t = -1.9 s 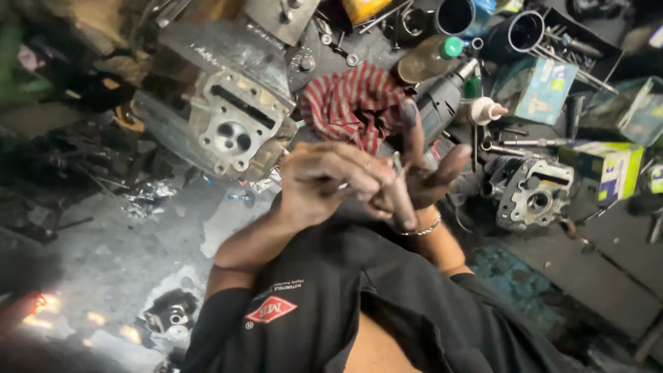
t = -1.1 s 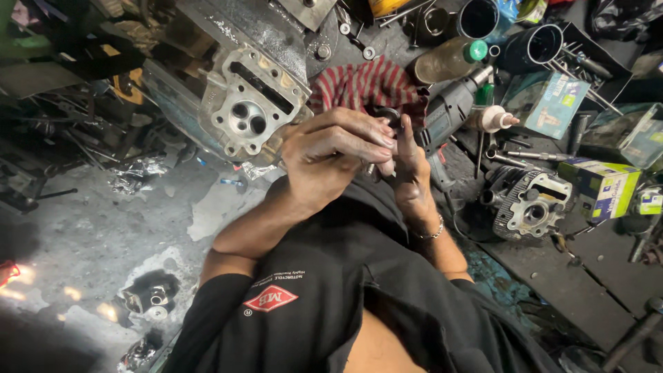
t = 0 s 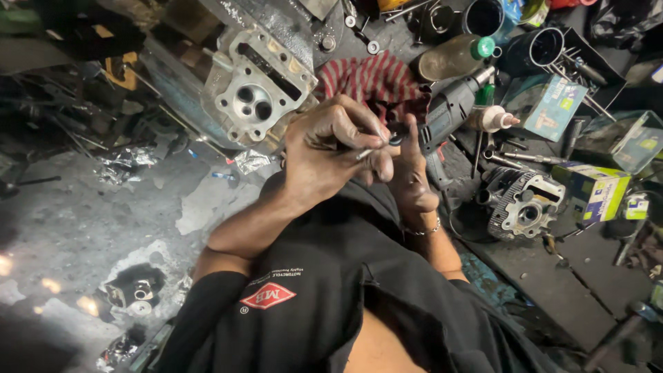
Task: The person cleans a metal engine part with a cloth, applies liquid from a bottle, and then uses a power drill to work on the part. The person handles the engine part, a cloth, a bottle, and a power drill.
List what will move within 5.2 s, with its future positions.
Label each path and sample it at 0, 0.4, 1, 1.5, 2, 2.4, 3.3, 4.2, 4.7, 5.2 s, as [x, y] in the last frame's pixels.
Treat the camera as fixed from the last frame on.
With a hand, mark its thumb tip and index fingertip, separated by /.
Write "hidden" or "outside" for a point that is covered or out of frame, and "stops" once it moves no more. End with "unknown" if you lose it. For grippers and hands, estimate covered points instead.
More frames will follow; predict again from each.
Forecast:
metal engine valve: [395, 138] [398, 132] [393, 135] [408, 137] [399, 118] [415, 134] [408, 141] [402, 144] [393, 141] [384, 133]
left hand: [386, 147]/[367, 145] [389, 149]/[377, 139] [382, 142]/[373, 140] [396, 149]/[388, 148] [387, 127]/[380, 129] [401, 143]/[395, 143] [397, 144]/[392, 148] [394, 155]/[388, 155] [383, 161]/[368, 157] [375, 155]/[362, 152]
right hand: [426, 187]/[409, 111] [397, 169]/[435, 110] [408, 178]/[413, 116] [422, 178]/[416, 104] [400, 170]/[410, 127] [391, 178]/[431, 102] [408, 195]/[434, 122] [391, 169]/[407, 137] [364, 183]/[384, 143] [378, 176]/[408, 128]

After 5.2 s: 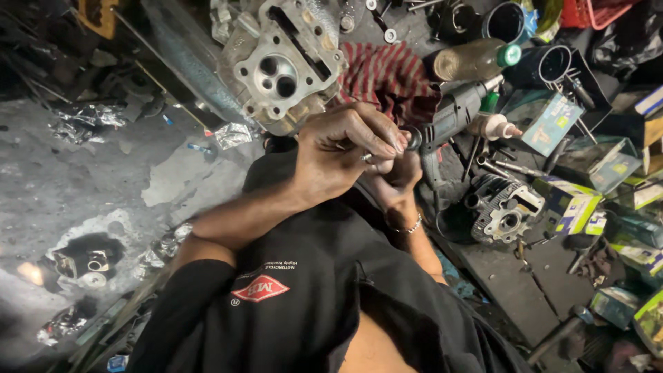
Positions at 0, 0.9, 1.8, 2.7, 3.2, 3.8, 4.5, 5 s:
metal engine valve: [411, 139] [340, 177] [286, 66] [282, 80] [282, 80] [281, 78] [281, 85] [285, 89]
left hand: [392, 158]/[381, 153] [334, 212]/[334, 205] [234, 160]/[236, 174] [221, 138]/[207, 146] [308, 149]/[292, 104] [298, 107]/[286, 100] [295, 114]/[293, 106] [293, 112]/[300, 45]
right hand: [374, 174]/[413, 133] [349, 174]/[364, 151] [312, 63]/[310, 40] [405, 61]/[410, 31] [418, 6]/outside [317, 115]/[317, 110] [313, 130]/[311, 126] [324, 135]/[324, 132]

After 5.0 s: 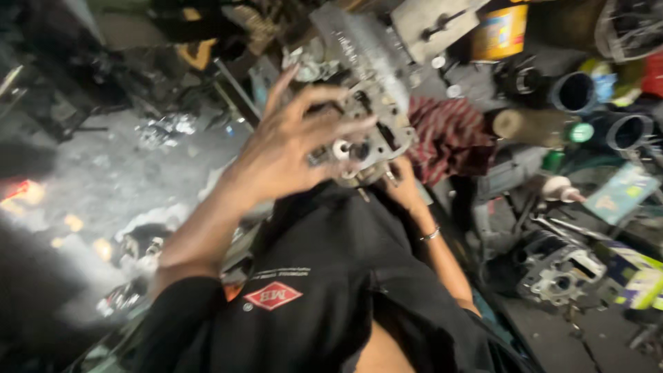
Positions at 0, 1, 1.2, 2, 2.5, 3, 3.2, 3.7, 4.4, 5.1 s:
left hand: [363, 171]/[377, 116] [336, 173]/[388, 97] [338, 169]/[389, 97] [375, 155]/[405, 91] [365, 156]/[373, 106] [382, 136]/[404, 103] [386, 132]/[406, 104] [395, 149]/[409, 104] [370, 161]/[418, 110] [366, 156]/[417, 107]
right hand: [376, 171]/[376, 167] [353, 177]/[353, 153] [359, 172]/[352, 153] [376, 176]/[371, 162] [363, 183]/[366, 167] [367, 182]/[361, 179] [382, 221]/[390, 215] [403, 205]/[417, 183] [387, 178]/[392, 158] [374, 152]/[367, 153]

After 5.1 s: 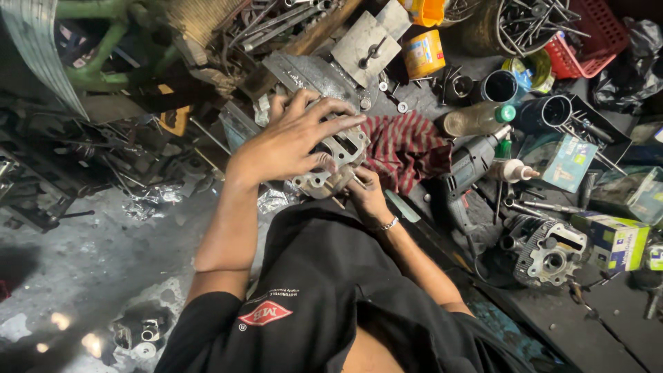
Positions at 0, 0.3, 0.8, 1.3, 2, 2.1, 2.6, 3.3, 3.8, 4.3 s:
plastic bottle with green cap: [477, 119] [477, 119] [477, 119] [477, 119] [477, 119] [477, 119] [477, 119] [477, 119] [478, 132] [454, 124]
left hand: [332, 173]/[363, 120] [331, 175]/[358, 102] [321, 168]/[351, 111] [319, 174]/[348, 112] [316, 178]/[341, 106] [319, 182]/[347, 97] [338, 163]/[356, 116] [353, 252]/[363, 248] [363, 184]/[364, 168] [361, 182]/[362, 167]
right hand: [344, 176]/[338, 178] [340, 180]/[337, 176] [350, 184]/[350, 173] [348, 186]/[342, 183] [345, 185]/[338, 180] [346, 186]/[340, 179] [353, 188]/[347, 182] [472, 141]/[507, 145] [457, 126]/[492, 134] [420, 145]/[433, 152]

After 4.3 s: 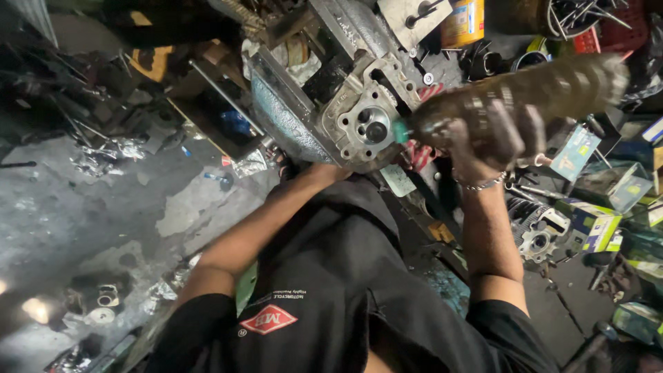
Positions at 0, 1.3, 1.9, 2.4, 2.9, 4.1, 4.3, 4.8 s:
metal engine valve: [376, 132] [376, 132] [376, 132] [376, 132] [376, 132] [365, 138] [356, 152] [358, 153]
plastic bottle with green cap: [515, 102] [499, 108] [519, 117] [527, 78] [491, 74] stops
left hand: [366, 153]/[369, 137] [362, 164]/[368, 138] [351, 167]/[357, 140] [360, 169]/[367, 151] [351, 167]/[357, 147] [343, 180]/[345, 153] [344, 179]/[345, 153] [362, 169]/[361, 144]
right hand: [463, 121]/[485, 130] [469, 118]/[521, 107] [473, 127]/[496, 131] [500, 90]/[571, 72] [464, 122]/[483, 107] [371, 182]/[365, 146] [432, 142]/[451, 109] [360, 152]/[382, 130]

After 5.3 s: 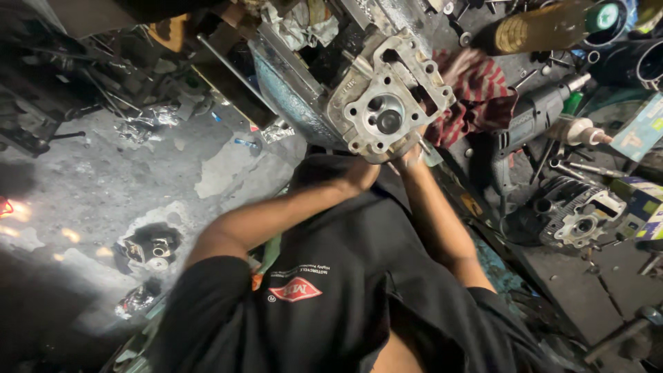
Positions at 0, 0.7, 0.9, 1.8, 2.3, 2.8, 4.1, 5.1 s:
metal engine valve: [388, 121] [402, 126] [405, 126] [406, 129] [401, 130] [401, 128] [396, 125] [390, 119]
left hand: [400, 146]/[401, 121] [402, 151]/[407, 130] [402, 127]/[405, 107] [400, 126]/[406, 110] [401, 134]/[410, 120] [400, 145]/[409, 129] [361, 141]/[367, 128] unknown
right hand: [372, 130]/[385, 106] [379, 111]/[389, 87] [377, 133]/[386, 110] [378, 129]/[385, 106] [380, 120]/[385, 97] [387, 118]/[390, 97] [418, 136]/[424, 117] [371, 136]/[378, 117]

